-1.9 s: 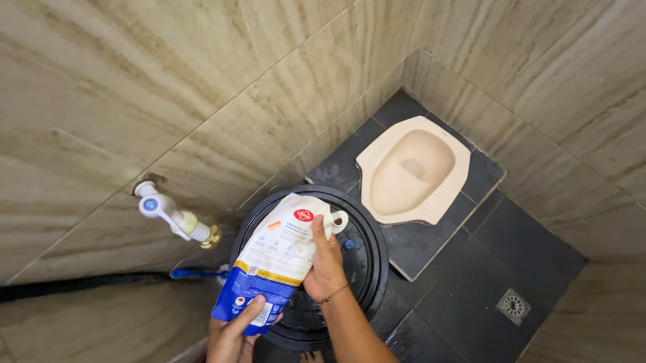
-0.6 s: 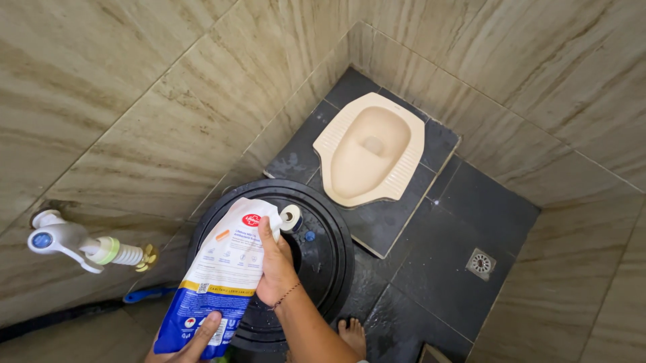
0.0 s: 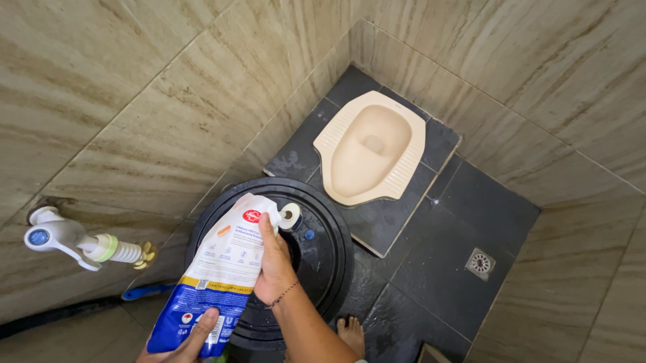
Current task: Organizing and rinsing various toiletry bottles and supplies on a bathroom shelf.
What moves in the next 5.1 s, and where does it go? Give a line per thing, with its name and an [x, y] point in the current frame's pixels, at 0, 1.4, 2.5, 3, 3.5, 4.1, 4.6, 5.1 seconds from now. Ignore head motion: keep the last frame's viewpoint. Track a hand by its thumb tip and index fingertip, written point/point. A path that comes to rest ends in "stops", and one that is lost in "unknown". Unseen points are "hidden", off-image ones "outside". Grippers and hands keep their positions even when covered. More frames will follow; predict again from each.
white and blue Lifebuoy refill pouch: [220, 272] [219, 266] [223, 266] [225, 266] [231, 263] stops
left hand: [213, 317]/[208, 297] [205, 304]/[193, 300] [208, 302]/[200, 306] [217, 304]/[199, 283] [220, 308]/[208, 278] [205, 326]/[211, 283] [208, 331]/[212, 282] [201, 335]/[212, 282]

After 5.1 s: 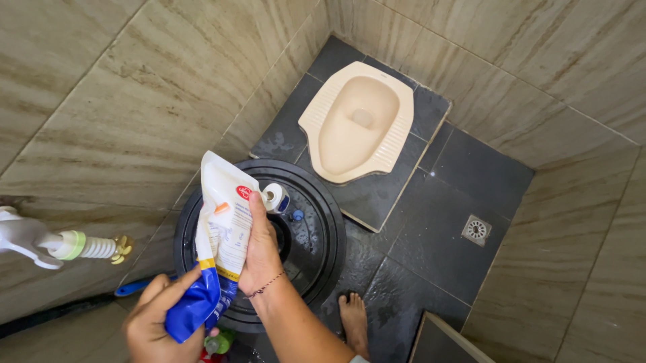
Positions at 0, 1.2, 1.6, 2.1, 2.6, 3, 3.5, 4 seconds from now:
white and blue Lifebuoy refill pouch: [220, 246] [218, 245] [217, 243] [217, 242] [220, 240] [216, 238] stops
left hand: [192, 317]/[197, 265] [202, 291]/[182, 261] [196, 286]/[178, 260] [195, 279]/[177, 259] [193, 278]/[175, 262] [186, 288]/[168, 263] [185, 285]/[168, 261] [188, 280]/[171, 259]
right hand: [257, 195]/[222, 194] [266, 191]/[219, 191] [266, 191]/[222, 190] [267, 191]/[223, 188] [267, 191]/[226, 187] [259, 192]/[224, 184] [260, 189]/[219, 188] [265, 189]/[227, 182]

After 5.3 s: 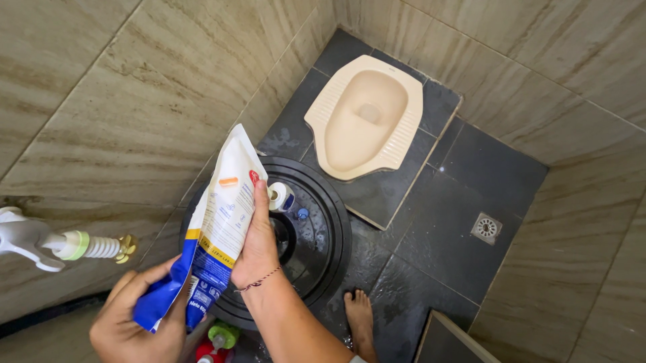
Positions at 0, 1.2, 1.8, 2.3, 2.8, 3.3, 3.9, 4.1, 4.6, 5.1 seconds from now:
white and blue Lifebuoy refill pouch: [214, 230] [210, 231] [208, 239] [208, 238] [214, 239] [213, 239] [210, 248] [210, 251] [215, 240] [213, 245]
left hand: [188, 281]/[175, 256] [189, 276]/[185, 275] [201, 280]/[199, 274] [199, 281]/[195, 280] [205, 284]/[191, 284] [205, 284]/[195, 285] [212, 283]/[204, 277] [215, 285]/[208, 278] [207, 283]/[196, 284] [211, 283]/[204, 285]
right hand: [263, 182]/[225, 178] [247, 186]/[226, 185] [233, 195]/[231, 193] [236, 193]/[227, 192] [243, 192]/[228, 191] [240, 193]/[227, 191] [231, 198]/[227, 198] [228, 200]/[228, 199] [252, 189]/[234, 190] [245, 195]/[235, 194]

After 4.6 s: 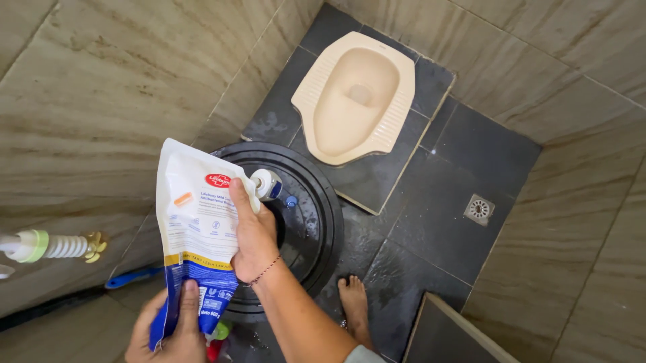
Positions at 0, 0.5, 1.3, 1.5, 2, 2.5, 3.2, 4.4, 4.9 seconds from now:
white and blue Lifebuoy refill pouch: [199, 240] [197, 245] [220, 248] [221, 249] [205, 244] [44, 262] hidden hidden hidden
left hand: [193, 285]/[181, 287] [197, 285]/[191, 287] [234, 278]/[244, 273] [232, 277]/[243, 274] [217, 282]/[245, 270] [191, 264]/[186, 256] unknown
right hand: [237, 183]/[218, 185] [229, 190]/[219, 189] [229, 198]/[236, 211] [224, 200]/[230, 211] [192, 214]/[204, 229] [34, 238]/[92, 244] unknown

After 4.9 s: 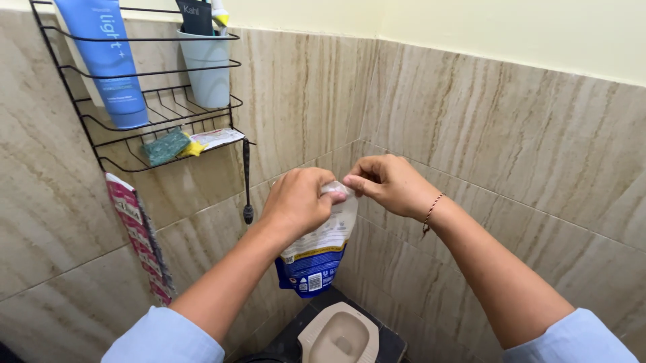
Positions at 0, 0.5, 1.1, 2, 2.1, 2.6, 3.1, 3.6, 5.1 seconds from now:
white and blue Lifebuoy refill pouch: [315, 245] [308, 265] [306, 281] [306, 298] [303, 295] [325, 250] [359, 253] [350, 254] outside
left hand: [343, 195]/[335, 188] [338, 212]/[328, 203] [331, 228]/[326, 221] [323, 240]/[309, 240] [316, 236]/[301, 242] [320, 198]/[311, 222] [352, 197]/[352, 206] [340, 205]/[339, 215] outside
right hand: [347, 181]/[359, 192] [341, 189]/[358, 210] [332, 214]/[337, 225] [322, 211]/[330, 236] [328, 221]/[315, 240] [342, 229]/[338, 223] [386, 210]/[375, 204] [385, 217]/[368, 204] outside

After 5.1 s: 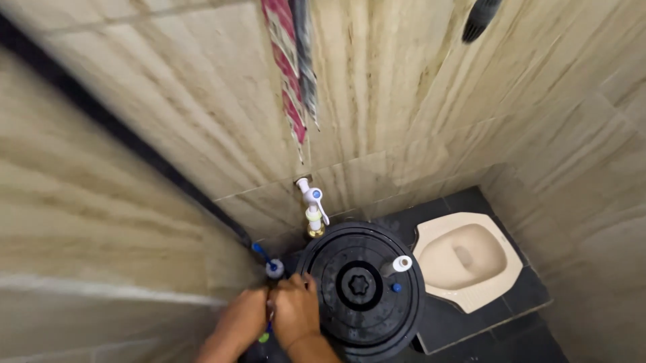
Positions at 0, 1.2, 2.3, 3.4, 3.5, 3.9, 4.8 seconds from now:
white Lifebuoy bottle: [395, 266] [395, 266] [395, 266] outside outside hidden hidden
small blue bottle cap: [396, 287] hidden hidden outside outside hidden hidden
left hand: [267, 306]/[265, 304] [276, 320]/[271, 316] [395, 287]/[391, 265] outside outside unknown
right hand: [273, 304]/[272, 299] [265, 306]/[262, 297] [400, 291]/[398, 285] outside outside unknown

